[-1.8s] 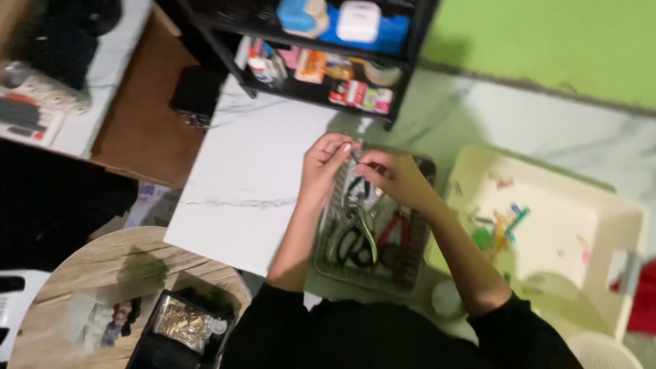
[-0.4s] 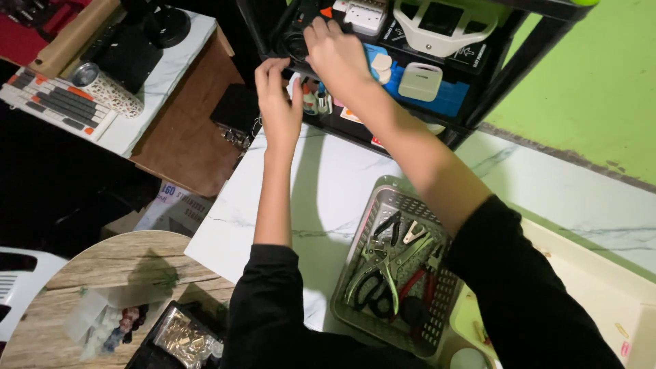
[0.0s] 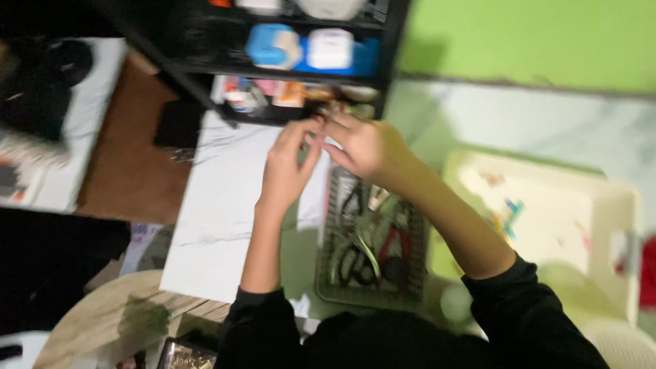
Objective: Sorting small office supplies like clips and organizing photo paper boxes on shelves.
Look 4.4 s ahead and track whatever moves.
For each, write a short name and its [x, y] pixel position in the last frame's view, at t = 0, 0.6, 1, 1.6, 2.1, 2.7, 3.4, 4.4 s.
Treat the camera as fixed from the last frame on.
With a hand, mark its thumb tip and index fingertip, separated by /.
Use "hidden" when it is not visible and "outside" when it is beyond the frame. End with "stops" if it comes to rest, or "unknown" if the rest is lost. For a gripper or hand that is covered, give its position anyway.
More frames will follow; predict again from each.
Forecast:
cream perforated cup with clips: [618, 346] [618, 346] [618, 346] [618, 346] [618, 346] [618, 346] [618, 346] [618, 226]
pair of small wooden pegs: [492, 179] [492, 179] [492, 179] [497, 173] [502, 168] [515, 208] hidden hidden
left hand: [312, 138]/[311, 125] [523, 238]/[536, 225] [527, 225]/[550, 218] [534, 214]/[545, 203] [528, 191]/[532, 190] [557, 229]/[562, 229] outside [602, 247]/[641, 224]
right hand: [328, 149]/[322, 128] [539, 250]/[549, 239] [559, 239]/[561, 245] [558, 213]/[571, 201] [557, 208]/[557, 212] [605, 256]/[618, 248] outside outside

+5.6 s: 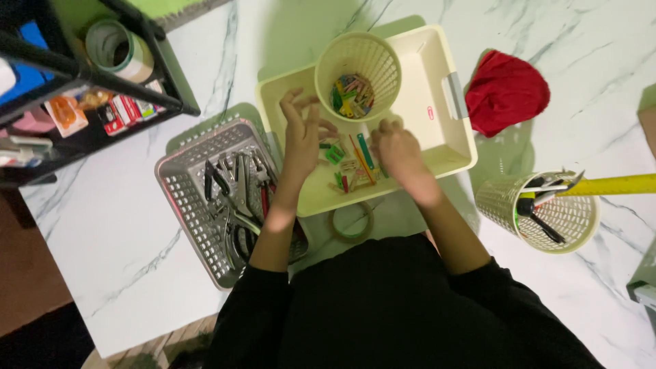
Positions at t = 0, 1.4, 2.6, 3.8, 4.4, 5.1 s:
green pencil sharpener: [334, 155] [334, 155] [334, 155] [337, 152] [221, 195] [72, 145]
orange plastic fastener strip: [361, 159] [354, 164] [342, 73] hidden hidden hidden
left hand: [314, 106]/[304, 88] [342, 162]/[340, 149] [322, 131]/[320, 121] [327, 143]/[329, 132] [227, 210]/[204, 184] [77, 158]/[49, 139]
right hand: [375, 148]/[378, 141] [368, 168]/[371, 163] [363, 140]/[366, 133] [335, 166]/[332, 138] [230, 207]/[214, 186] [128, 196]/[106, 188]

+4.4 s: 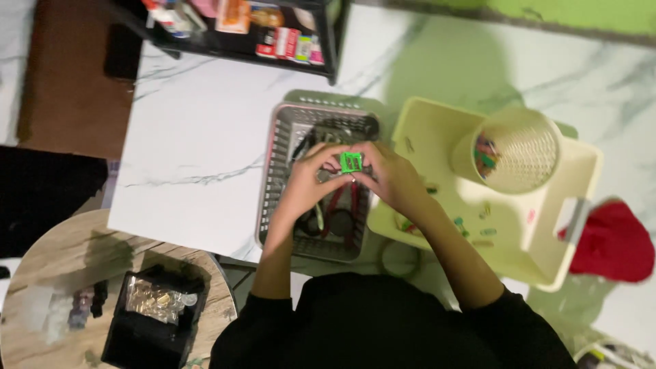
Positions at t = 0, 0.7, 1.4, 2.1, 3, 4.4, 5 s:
green pencil sharpener: [352, 162] [239, 34] [248, 37] stops
bunch of small wooden clothespins: [402, 181] [402, 181] [402, 181] [410, 209] [522, 153] [487, 153] [487, 153]
left hand: [350, 179]/[350, 145] [235, 46]/[227, 17] [313, 112]/[320, 101] [405, 188]/[405, 183] [423, 205]/[425, 205] [422, 147]/[425, 144] [500, 183]/[510, 179]
right hand: [354, 178]/[356, 152] [266, 108]/[257, 91] [348, 147]/[346, 129] [421, 214]/[418, 198] [529, 179]/[540, 160] [459, 211]/[462, 191] [552, 177]/[561, 169]

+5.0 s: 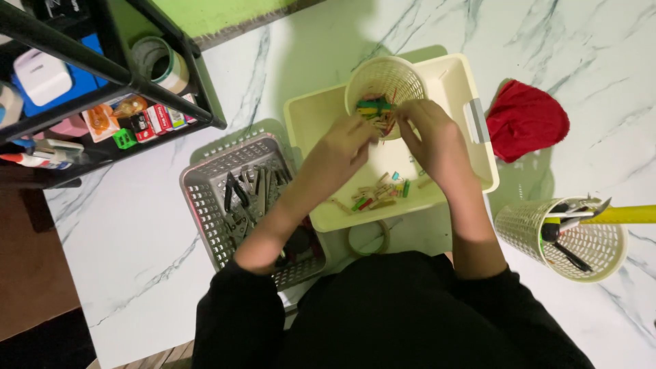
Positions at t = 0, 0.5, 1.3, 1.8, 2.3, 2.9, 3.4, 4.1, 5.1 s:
thin red stick: [393, 99] [383, 146] hidden hidden [354, 156] [315, 173] [226, 168] [129, 163] hidden
left hand: [368, 150]/[372, 143] [387, 127]/[383, 119] [380, 147]/[376, 140] [374, 139]/[371, 119] [339, 167]/[337, 159] [292, 172]/[289, 171] [147, 207]/[148, 209] [138, 182]/[126, 166] [349, 200]/[350, 190]
right hand: [402, 123]/[402, 113] [384, 102]/[373, 100] [368, 107]/[362, 102] [390, 116]/[405, 102] [371, 147]/[374, 141] [348, 179]/[341, 172] [198, 193]/[195, 188] [157, 158]/[148, 153] [402, 172]/[403, 159]

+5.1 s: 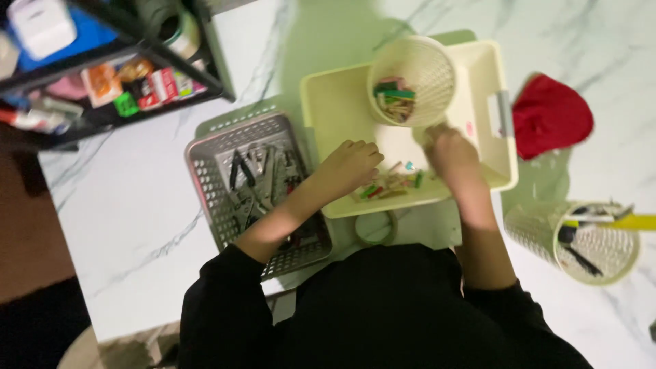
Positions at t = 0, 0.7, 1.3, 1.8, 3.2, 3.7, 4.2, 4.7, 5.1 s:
left hand: [374, 174]/[377, 164] [389, 162]/[386, 146] [381, 158]/[379, 121] [383, 158]/[381, 121] [399, 177]/[397, 166] [412, 121]/[422, 102] [403, 188]/[416, 173] [401, 180]/[406, 174] [391, 176]/[393, 174]
right hand: [429, 149]/[432, 135] [418, 151]/[412, 136] [415, 144]/[408, 122] [419, 145]/[412, 126] [414, 180]/[408, 176] [440, 122]/[442, 108] [450, 176]/[441, 155] [429, 167]/[432, 159] [418, 173]/[418, 164]

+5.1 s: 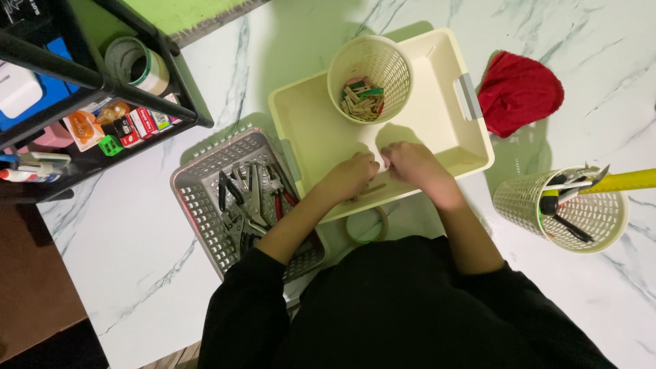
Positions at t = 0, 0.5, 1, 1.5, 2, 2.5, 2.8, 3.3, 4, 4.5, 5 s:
left hand: [368, 179]/[369, 176] [373, 177]/[373, 173] [362, 103]/[360, 86] [346, 146]/[345, 134] [341, 174]/[343, 170] [342, 174]/[342, 167] [317, 168]/[311, 162] [160, 162]/[155, 158] [158, 149]/[153, 142] [174, 160]/[157, 143] [207, 167]/[210, 163]
right hand: [392, 171]/[391, 163] [379, 119]/[376, 105] [388, 165]/[383, 156] [353, 191]/[338, 174] [361, 173]/[356, 162] [355, 170]/[353, 163] [324, 172]/[325, 165] [220, 184]/[206, 172] [225, 185]/[214, 176] [260, 184]/[249, 177] [296, 176]/[290, 172]

